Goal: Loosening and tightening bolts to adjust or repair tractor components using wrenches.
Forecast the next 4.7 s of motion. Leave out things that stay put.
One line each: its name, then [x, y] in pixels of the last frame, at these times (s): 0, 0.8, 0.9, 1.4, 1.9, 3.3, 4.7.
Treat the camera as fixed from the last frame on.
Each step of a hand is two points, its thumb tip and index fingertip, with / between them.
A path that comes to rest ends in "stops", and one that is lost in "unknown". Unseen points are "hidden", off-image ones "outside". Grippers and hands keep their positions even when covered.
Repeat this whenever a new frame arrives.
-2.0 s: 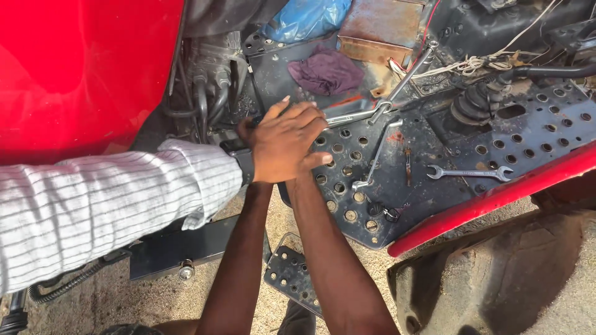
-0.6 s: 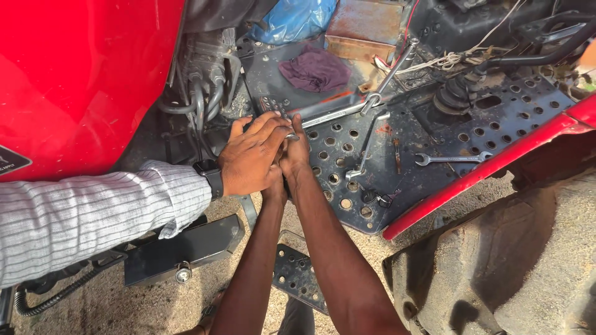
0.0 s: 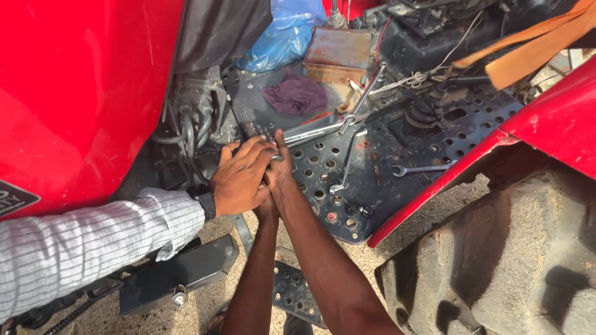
large ring wrench: [305, 136] [309, 132] [308, 132] [307, 132] [308, 134] [309, 136] [287, 114]
left hand: [263, 189]/[272, 152] [264, 187]/[273, 150] [263, 186]/[272, 151] [264, 188]/[269, 155] [263, 187]/[269, 152] [262, 185]/[271, 148] [262, 166]/[271, 136]
right hand: [282, 130]/[264, 137] [282, 125]/[276, 133] [282, 126]/[275, 134] [283, 127]/[276, 135] [283, 131]/[274, 135] [285, 131]/[274, 134] [270, 108]/[266, 109]

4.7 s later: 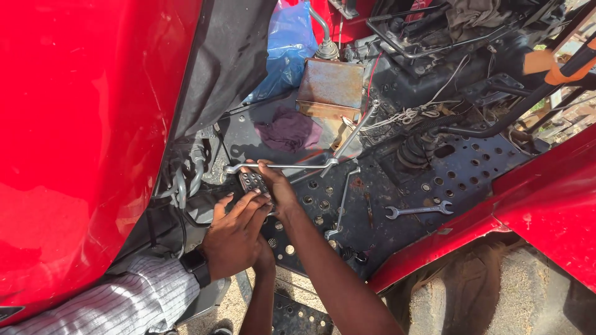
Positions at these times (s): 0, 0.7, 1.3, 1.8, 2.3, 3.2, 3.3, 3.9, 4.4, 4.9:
large ring wrench: [281, 167] [259, 181] [253, 183] [256, 188] [259, 187] [279, 178] [288, 173] [354, 199] [357, 207] [352, 203]
left hand: [258, 234]/[267, 204] [260, 238]/[271, 208] [262, 238]/[274, 210] [264, 237]/[272, 213] [272, 246]/[284, 212] [272, 256]/[283, 214] [269, 257]/[281, 214] [281, 216]/[285, 197] [337, 233]/[332, 212] [354, 135]/[346, 128]
right hand: [264, 162]/[260, 161] [255, 164]/[235, 174] [249, 168]/[225, 175] [262, 172]/[239, 175] [267, 171]/[241, 171] [261, 172]/[244, 176] [273, 161]/[257, 165] [351, 200]/[359, 193] [348, 205]/[363, 194] [369, 129]/[378, 120]

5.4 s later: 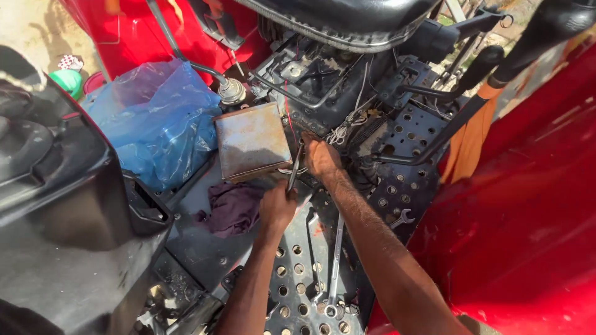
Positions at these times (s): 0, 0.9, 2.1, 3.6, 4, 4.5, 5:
long slim ring wrench: [293, 175] [300, 199] [302, 184] [266, 204] [244, 207] [292, 318] hidden
purple rag: [231, 208] [231, 208] [235, 198] outside outside outside outside
left hand: [296, 191]/[290, 188] [306, 198]/[302, 206] [260, 202]/[255, 200] outside outside outside outside
right hand: [308, 151]/[305, 134] [302, 143]/[305, 133] [293, 200]/[291, 204] [256, 223]/[258, 219] [234, 215]/[237, 217] [267, 294]/[261, 288] outside

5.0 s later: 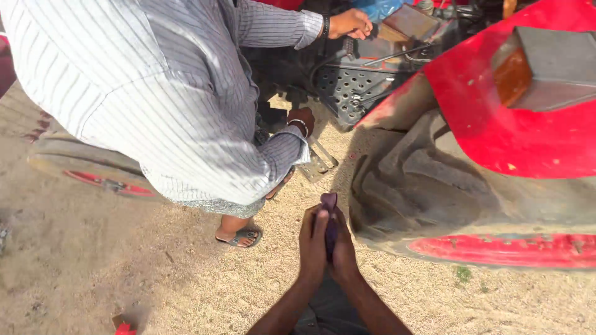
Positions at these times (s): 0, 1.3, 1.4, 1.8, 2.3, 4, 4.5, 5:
purple rag: [330, 226] outside outside outside outside hidden [393, 198] [363, 196]
left hand: [320, 213]/[323, 210] outside/[459, 332] outside [446, 325]/[437, 315] [414, 298]/[415, 293] unknown
right hand: [336, 218]/[326, 207] [463, 329]/[443, 288] [472, 320]/[448, 281] [451, 325]/[417, 301] [425, 271]/[395, 247] [387, 77]/[385, 80] [374, 108]/[370, 115] [368, 174]/[362, 168]

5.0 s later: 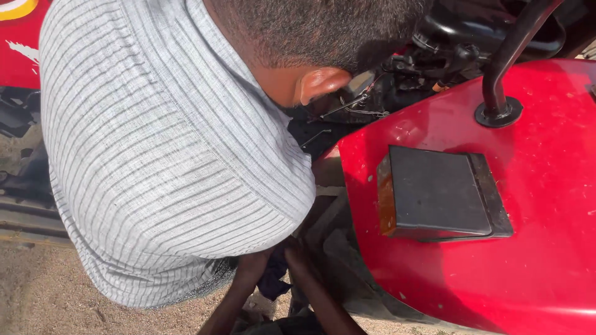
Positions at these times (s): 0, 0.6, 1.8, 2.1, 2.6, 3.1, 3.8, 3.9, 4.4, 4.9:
purple rag: [274, 276] outside [92, 135] [117, 139] [201, 118] [200, 119] [200, 119] [200, 118] [210, 125] [205, 123]
left hand: [273, 245]/[270, 237] [56, 332]/[75, 310] [104, 126]/[113, 122] [126, 134]/[134, 133] [214, 105]/[219, 92] [229, 98]/[234, 89] [216, 100]/[223, 93] [217, 101]/[224, 94] [207, 108]/[213, 100] [202, 103]/[208, 93]
right hand: [286, 246]/[282, 237] [91, 321]/[94, 320] [229, 92]/[241, 90] [242, 93]/[254, 90] [226, 86]/[239, 78] [230, 91]/[238, 80] [214, 100]/[227, 90] [214, 101]/[228, 91] [218, 104]/[231, 94] [227, 109]/[236, 98]

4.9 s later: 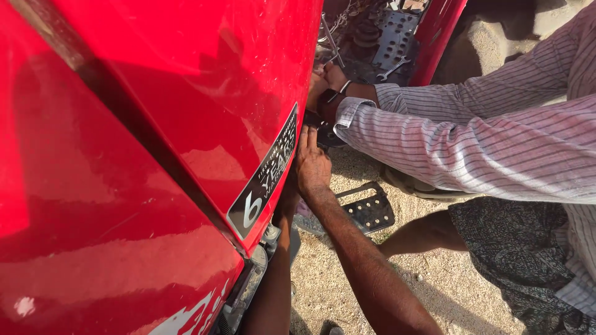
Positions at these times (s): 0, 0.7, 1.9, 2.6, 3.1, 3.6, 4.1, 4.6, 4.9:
purple rag: [302, 208] [301, 209] [294, 209] [295, 208] [296, 201] [297, 195] [294, 213] [291, 219] [292, 221]
left hand: [260, 199]/[241, 186] [298, 166]/[276, 153] [299, 173]/[275, 164] [296, 169]/[277, 167] [287, 166]/[270, 152] [280, 161]/[271, 154] [286, 177]/[276, 171] [285, 189]/[273, 180] [283, 191]/[272, 178]
right hand: [303, 159]/[309, 125] [300, 166]/[305, 124] [289, 167]/[301, 126] [290, 162]/[300, 124] [286, 157]/[300, 140] [274, 129]/[272, 135] [274, 144]/[271, 148] [273, 156]/[272, 159] [273, 155]/[270, 157]

